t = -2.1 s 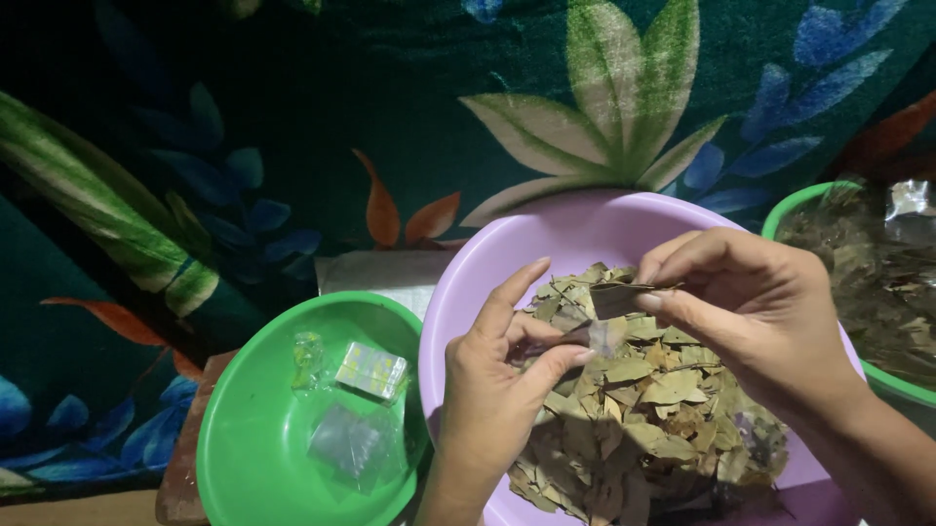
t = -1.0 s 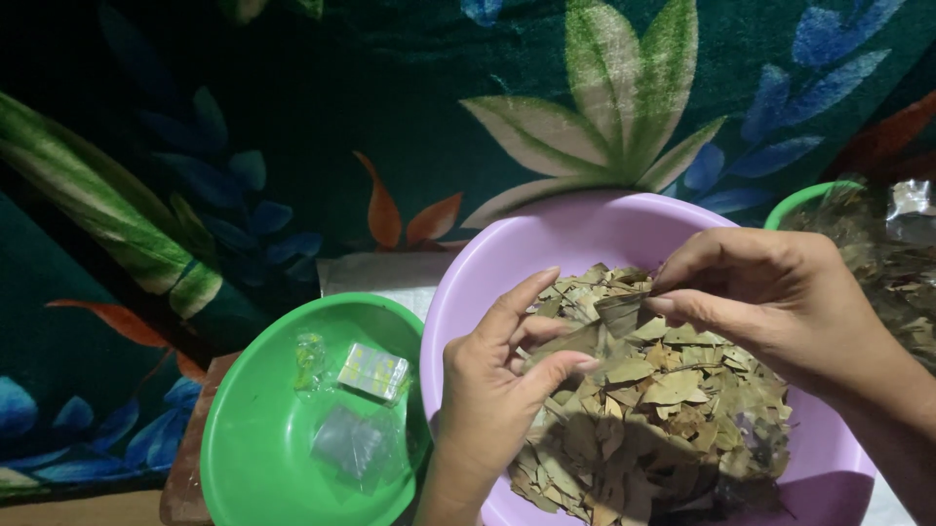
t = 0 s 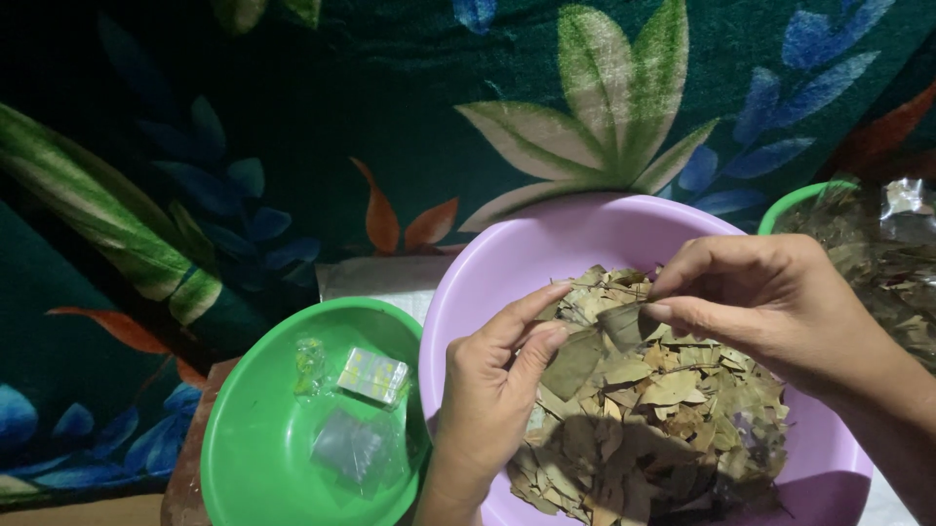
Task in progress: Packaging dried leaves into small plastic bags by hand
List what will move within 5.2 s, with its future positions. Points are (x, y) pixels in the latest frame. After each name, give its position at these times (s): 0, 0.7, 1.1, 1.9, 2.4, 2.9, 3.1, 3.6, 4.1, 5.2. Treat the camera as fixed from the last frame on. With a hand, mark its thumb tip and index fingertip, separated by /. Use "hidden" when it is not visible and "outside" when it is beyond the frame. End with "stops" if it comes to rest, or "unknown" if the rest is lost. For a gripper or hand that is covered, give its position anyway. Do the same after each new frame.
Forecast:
small clear plastic bag with leaves: (576, 359) (560, 351) (561, 352) (564, 305) (595, 329) (567, 340) (578, 344) (574, 342) (585, 356) (677, 328)
dried bay leaf piece: (623, 324) (579, 323) hidden hidden hidden hidden hidden hidden hidden hidden
left hand: (564, 332)/(564, 286) (579, 338)/(556, 275) (567, 357)/(543, 263) (561, 333)/(492, 249) (577, 346)/(529, 257) (583, 352)/(545, 259) (593, 367)/(563, 262) (622, 397)/(519, 243) (572, 357)/(583, 340) (607, 411)/(599, 361)
right hand: (651, 320)/(648, 305) (586, 325)/(589, 323) (564, 327)/(530, 360) (610, 292)/(590, 283) (645, 332)/(624, 324) (637, 318)/(597, 304) (637, 320)/(608, 317) (609, 332)/(593, 331) (592, 310)/(571, 306) (713, 326)/(690, 304)

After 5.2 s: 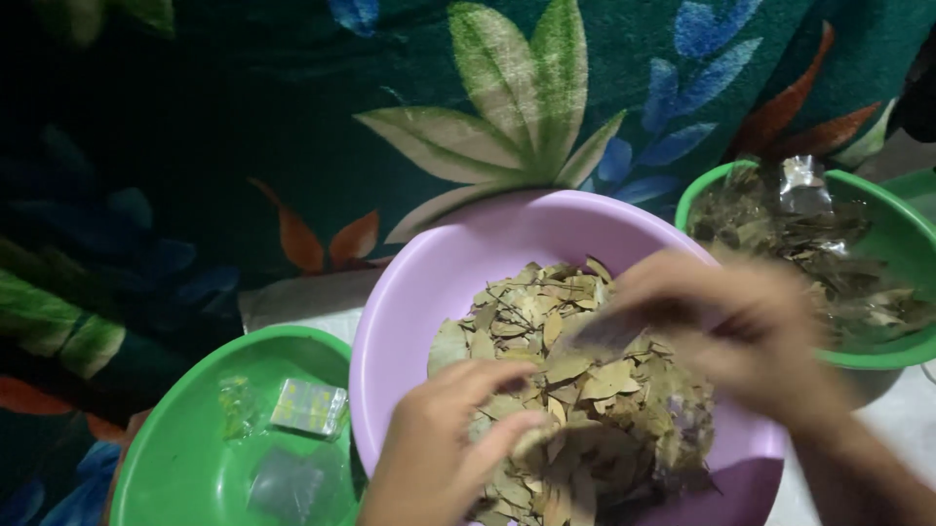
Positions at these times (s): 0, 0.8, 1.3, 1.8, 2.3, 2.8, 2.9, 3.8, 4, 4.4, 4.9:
small clear plastic bag with leaves: (603, 330) (816, 204) (817, 185) (850, 234) (841, 216) (913, 230) (910, 242) (881, 234) (892, 250) (872, 241) (888, 269)
left hand: (544, 422)/(534, 369) (403, 442)/(386, 381) (370, 463)/(358, 381) (362, 472)/(356, 390) (350, 484)/(341, 392) (348, 478)/(340, 387) (356, 476)/(349, 383) (338, 480)/(324, 391) (338, 483)/(325, 394) (324, 494)/(315, 399) (357, 491)/(346, 393)
right hand: (636, 324)/(612, 305) (817, 193)/(834, 182) (819, 155)/(843, 145) (913, 198)/outside (841, 222)/(859, 216) outside outside (869, 207)/(880, 190) (878, 227)/(890, 214) (852, 224)/(871, 205) (914, 231)/(925, 239)

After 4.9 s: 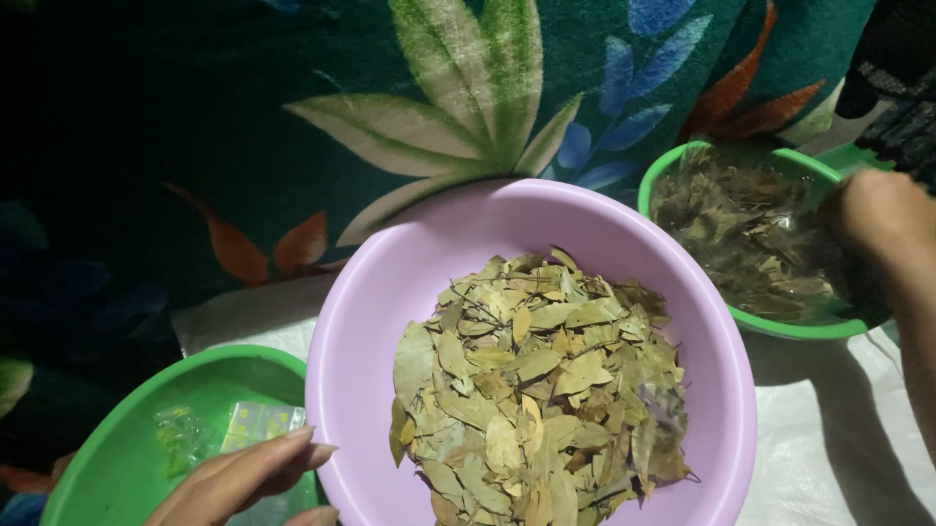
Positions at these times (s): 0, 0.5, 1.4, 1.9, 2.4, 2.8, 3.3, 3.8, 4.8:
small clear plastic bag: hidden hidden hidden (264, 513) (407, 414) (485, 410) (485, 403) (470, 383) (500, 387)
left hand: (332, 523)/(312, 417) outside/(167, 473) outside/(263, 473) (262, 503)/(255, 503) (393, 427)/(379, 422) (477, 408)/(469, 386) (470, 393)/(462, 405) (445, 372)/(446, 426) (495, 366)/(499, 409)
right hand: (852, 204)/(861, 211) (680, 269)/(664, 244) (594, 413)/(530, 359) (611, 286)/(613, 262) (512, 452)/(460, 334) (502, 409)/(478, 413) (489, 375)/(503, 399) (477, 349)/(519, 397) (500, 338)/(525, 379)

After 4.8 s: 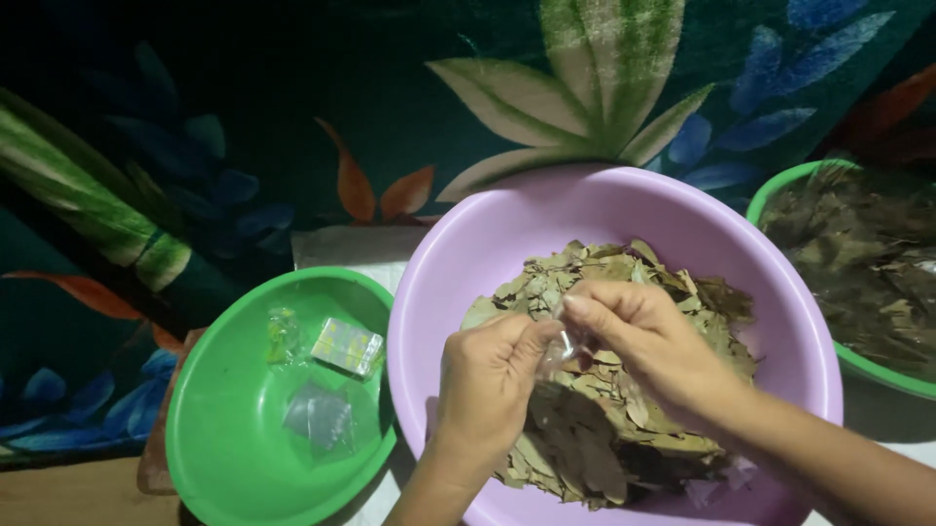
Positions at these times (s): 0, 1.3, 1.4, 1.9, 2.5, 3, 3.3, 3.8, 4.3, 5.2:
small clear plastic bag: (559, 348) (563, 328) (565, 329) (573, 344) (576, 347) (553, 346) (552, 335) (529, 344) (510, 335) (501, 317)
dried bay leaf: hidden (622, 326) (635, 317) (633, 304) (621, 305) (574, 332) (564, 332) (547, 334) (530, 326) (517, 322)
left hand: (559, 326)/(553, 368) (538, 334)/(535, 333) (540, 330)/(543, 339) (542, 341)/(553, 321) (549, 347)/(564, 314) (529, 368)/(550, 317) (537, 344)/(527, 274) (544, 342)/(533, 265) (548, 331)/(494, 243) (507, 326)/(498, 293)
right hand: (569, 303)/(584, 348) (606, 319)/(607, 321) (625, 307)/(626, 310) (634, 322)/(611, 299) (641, 322)/(607, 249) (573, 340)/(511, 279) (582, 357)/(534, 221) (581, 335)/(573, 317) (564, 328)/(556, 320) (629, 380)/(599, 365)

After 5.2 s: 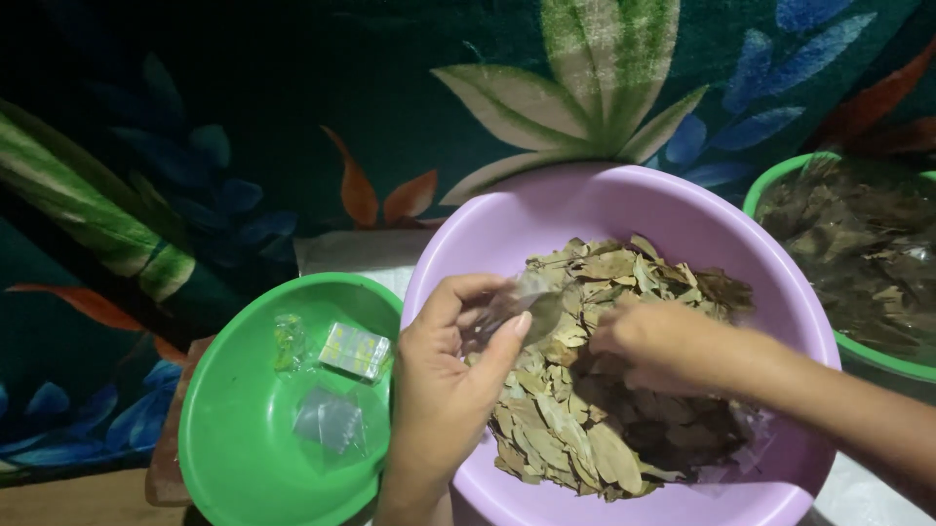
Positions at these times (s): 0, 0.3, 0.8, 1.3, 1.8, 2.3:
small clear plastic bag: (519, 311) (530, 324) (537, 328) (507, 317) (504, 317) (497, 326)
dried bay leaf: (535, 316) (548, 325) (554, 330) (521, 323) (522, 324) (516, 333)
broad dried bay leaf: hidden (612, 333) (620, 276) (636, 261) hidden hidden
left hand: (525, 320)/(515, 288) (543, 327)/(509, 250) (545, 323)/(528, 251) (514, 325)/(492, 243) (505, 322)/(492, 253) (512, 328)/(484, 254)
right hand: (637, 373)/(606, 360) (620, 340)/(620, 342) (671, 282)/(620, 266) (630, 293)/(601, 270) (529, 319)/(511, 324) (500, 349)/(512, 332)

